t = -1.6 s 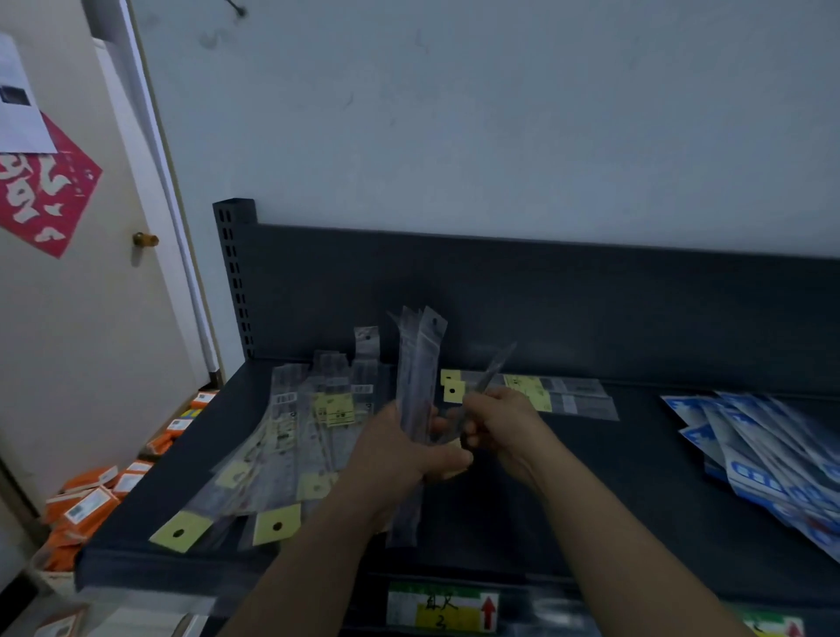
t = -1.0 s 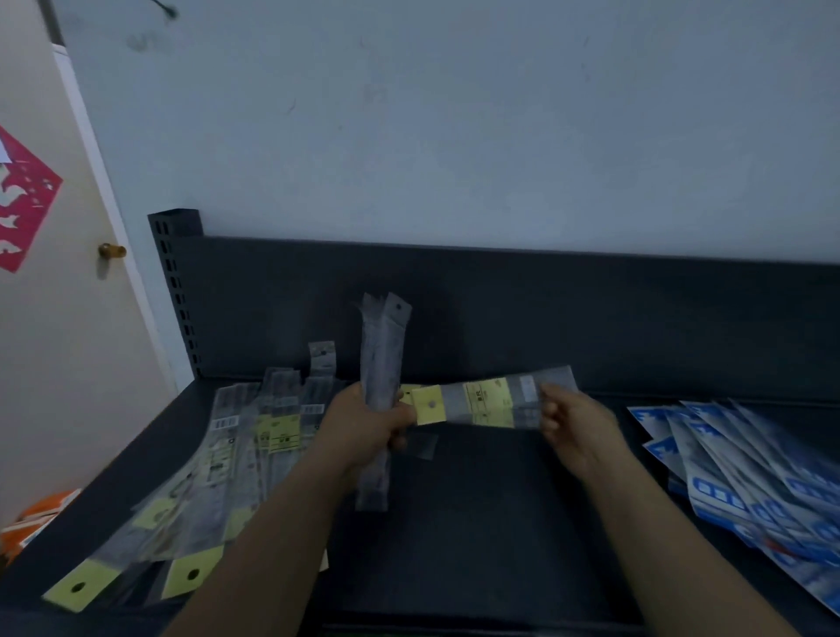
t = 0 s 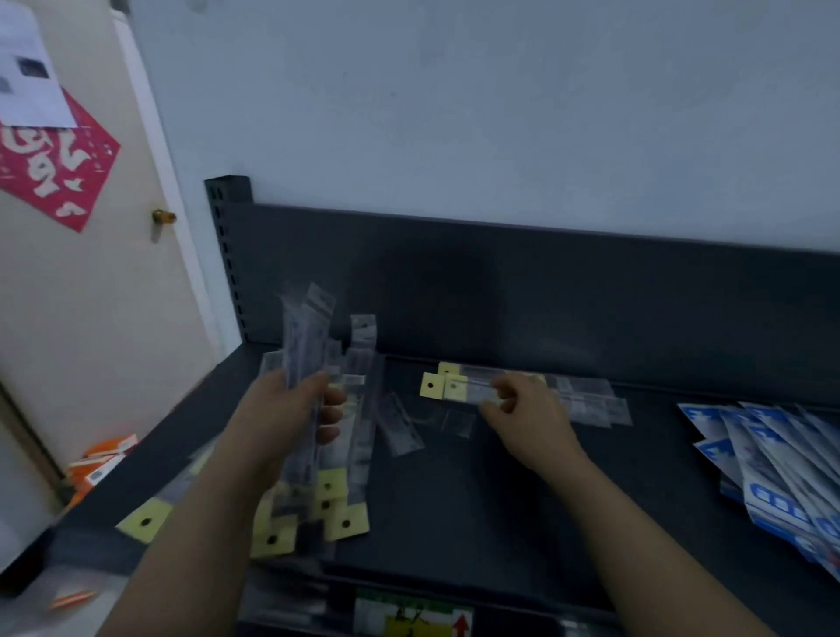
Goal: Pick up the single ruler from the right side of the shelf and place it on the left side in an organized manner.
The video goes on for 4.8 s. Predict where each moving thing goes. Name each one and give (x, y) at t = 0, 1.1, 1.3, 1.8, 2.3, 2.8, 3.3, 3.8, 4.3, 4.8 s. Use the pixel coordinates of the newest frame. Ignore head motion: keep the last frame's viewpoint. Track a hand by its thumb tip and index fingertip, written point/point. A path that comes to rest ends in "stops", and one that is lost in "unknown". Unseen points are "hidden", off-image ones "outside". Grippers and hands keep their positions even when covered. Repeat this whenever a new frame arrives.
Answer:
bunch of clear packaged rulers: (303, 394) (200, 445) (202, 441) (293, 415) (354, 394) (427, 399) (442, 402) (453, 400) (545, 401) (515, 406)
clear packaged ruler: hidden (329, 419) (331, 417) (343, 398) (364, 409) hidden hidden hidden hidden hidden
clear packaged ruler: (398, 423) (398, 423) (398, 423) (398, 423) (398, 423) (398, 423) (398, 423) (398, 423) (424, 427) (456, 478)
left hand: (325, 372)/(336, 388) (221, 423)/(229, 429) (221, 422)/(230, 427) (300, 395)/(321, 397) (364, 384)/(403, 387) (321, 435)/(256, 388) (329, 426)/(279, 388) (370, 420)/(330, 365) (427, 432)/(405, 414) (454, 465)/(416, 441)
right hand: (482, 398)/(491, 379) (309, 442)/(352, 411) (333, 442)/(357, 431) (361, 403)/(344, 400) (372, 424)/(361, 426) (436, 412)/(432, 419) (445, 411)/(441, 424) (461, 412)/(452, 419) (551, 415)/(546, 422) (521, 413)/(515, 424)

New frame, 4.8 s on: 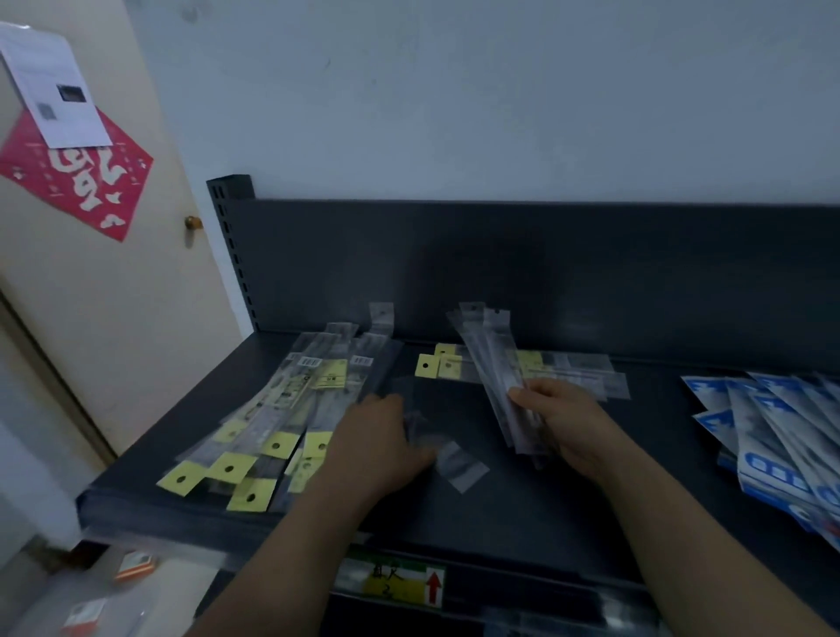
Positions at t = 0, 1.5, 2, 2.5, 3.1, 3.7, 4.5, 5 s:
bunch of clear packaged rulers: (503, 381) (513, 394) (506, 396) (506, 385) (531, 382) (575, 365) (595, 345) (594, 342)
stack of yellow-tagged rulers: (528, 368) (528, 368) (528, 368) (528, 368) (528, 368) (510, 370) (512, 374) (489, 347)
clear packaged ruler: (440, 449) (436, 371) (473, 384) (493, 380) hidden hidden hidden hidden
left hand: (440, 437)/(405, 416) (442, 355)/(447, 358) (476, 372)/(451, 320) (491, 369)/(457, 326) (468, 326)/(435, 309) (490, 358)/(466, 325) (514, 390)/(494, 359) (480, 364)/(472, 333)
right hand: (509, 388)/(503, 399) (509, 399)/(509, 404) (512, 396)/(501, 384) (511, 389)/(497, 378) (560, 422)/(530, 366) (610, 393)/(615, 395) (619, 378)/(618, 369) (620, 377)/(617, 369)

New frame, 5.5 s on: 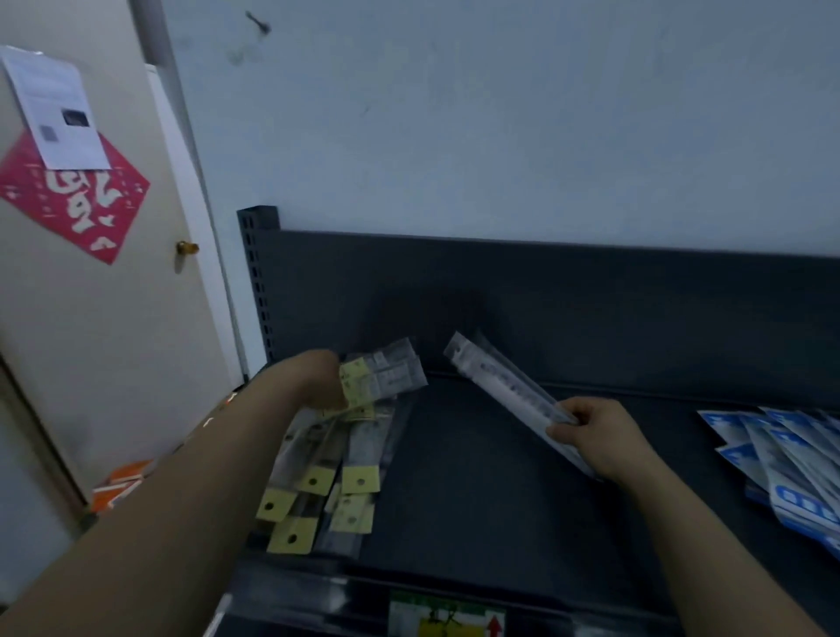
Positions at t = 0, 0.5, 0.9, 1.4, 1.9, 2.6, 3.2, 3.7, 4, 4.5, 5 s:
bunch of clear packaged rulers: (521, 401) (495, 427) (513, 457) (532, 443) (568, 426) (589, 408) (596, 432) (599, 442) (588, 442) stops
stack of yellow-tagged rulers: (352, 382) (353, 418) (343, 420) (343, 420) (343, 420) (343, 420) (343, 420) (343, 420) (343, 420) (352, 417) (346, 425)
left hand: (343, 401)/(339, 379) (373, 402)/(353, 354) (465, 448)/(469, 427) (483, 435)/(480, 413) (528, 419)/(526, 406) (567, 407)/(561, 372) (585, 465)/(559, 412) (586, 487)/(551, 430) (556, 454)/(529, 414) (355, 456)/(331, 400) (332, 447)/(333, 396)
right hand: (548, 431)/(547, 422) (542, 456)/(534, 436) (557, 483)/(566, 428) (579, 460)/(565, 439) (615, 439)/(601, 415) (619, 422)/(608, 385) (613, 470)/(627, 421) (632, 488)/(637, 437) (606, 460)/(607, 413) (424, 426)/(418, 381) (374, 438)/(368, 393)

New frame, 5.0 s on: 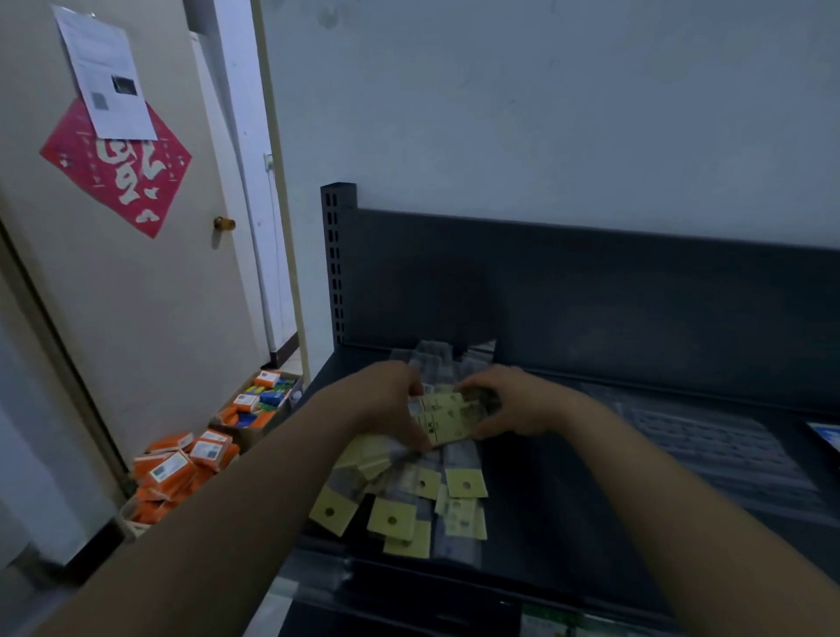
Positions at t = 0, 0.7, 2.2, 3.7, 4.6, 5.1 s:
stack of yellow-tagged rulers: (433, 418) (486, 368) (419, 423) (406, 410) (397, 386) (396, 414)
yellow-tagged ruler: hidden hidden hidden (528, 395) (445, 356) hidden
left hand: (431, 442)/(422, 387) (430, 346)/(379, 276) (444, 402)/(451, 403) (444, 386)/(446, 398) (435, 365)/(434, 369) (443, 420)/(421, 428)
right hand: (469, 434)/(455, 385) (516, 405)/(525, 408) (560, 390)/(550, 399) (529, 380)/(520, 374) (509, 388)/(509, 376) (463, 444)/(504, 392)

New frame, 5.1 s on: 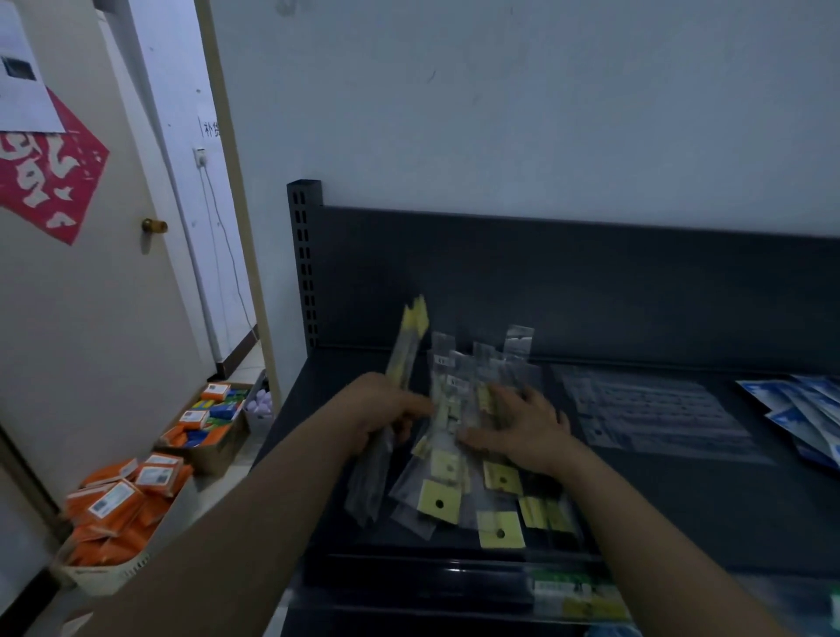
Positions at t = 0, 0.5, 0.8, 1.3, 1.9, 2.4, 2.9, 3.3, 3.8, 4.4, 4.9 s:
stack of yellow-tagged rulers: (388, 410) (399, 399) (389, 395) (403, 389) (411, 398) (412, 403) (394, 389) (394, 384) (400, 416) (388, 401) (383, 397)
pair of yellow-tagged rulers: (446, 433) (448, 414) (444, 399) (429, 415) (447, 402) (456, 420) (444, 317) (463, 410) (446, 427) (450, 413) hidden
left hand: (437, 410)/(415, 421) (440, 417)/(425, 404) (432, 409)/(420, 391) (441, 387)/(449, 388) (446, 381)/(454, 387) (456, 407)/(464, 405) (415, 329)/(419, 356) (420, 362)/(423, 369) (427, 401)/(427, 407) (416, 375)/(421, 381) (414, 390)/(410, 391)
right hand: (457, 432)/(486, 378) (484, 431)/(494, 384) (481, 363)/(479, 363) (478, 363)/(473, 367) (500, 338)/(506, 351) (500, 336)/(500, 340) (508, 356)/(501, 353) (480, 394)/(476, 402) (456, 423)/(463, 410) (448, 396)/(450, 397) (504, 385)/(499, 387)

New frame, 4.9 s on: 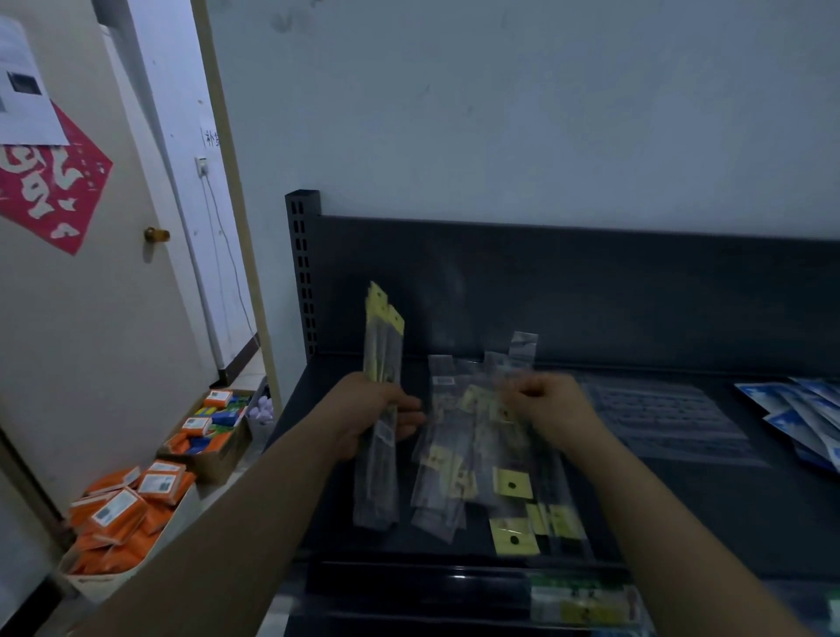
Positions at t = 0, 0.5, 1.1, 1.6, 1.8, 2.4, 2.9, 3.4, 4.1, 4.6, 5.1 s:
stack of yellow-tagged rulers: (381, 405) (404, 416) (382, 418) (376, 439) (373, 443) (396, 428) stops
clear packaged ruler: hidden hidden (451, 458) (451, 458) (451, 458) (441, 413) (420, 436) (426, 425) (425, 469) (417, 446) (457, 422)
clear packaged ruler: hidden hidden hidden hidden hidden hidden (495, 431) (487, 397) (455, 450) (444, 434) (467, 418)
clear packaged ruler: hidden hidden hidden hidden hidden hidden hidden hidden (498, 432) (481, 409) (482, 411)
left hand: (412, 397)/(407, 398) (433, 409)/(429, 409) (414, 378)/(411, 401) (406, 400)/(361, 389) (403, 396)/(348, 382) (443, 417)/(431, 427) (435, 421)/(432, 428) (466, 411)/(455, 427) (473, 455)/(444, 466) (454, 438)/(449, 444) (484, 408)/(488, 408)
right hand: (501, 392)/(496, 393) (506, 434)/(504, 401) (515, 406)/(509, 395) (525, 423)/(515, 405) (523, 422)/(513, 405) (487, 438)/(514, 425) (482, 442)/(508, 419) (505, 412)/(493, 424) (489, 460)/(488, 426) (503, 401)/(489, 417) (492, 405)/(487, 400)

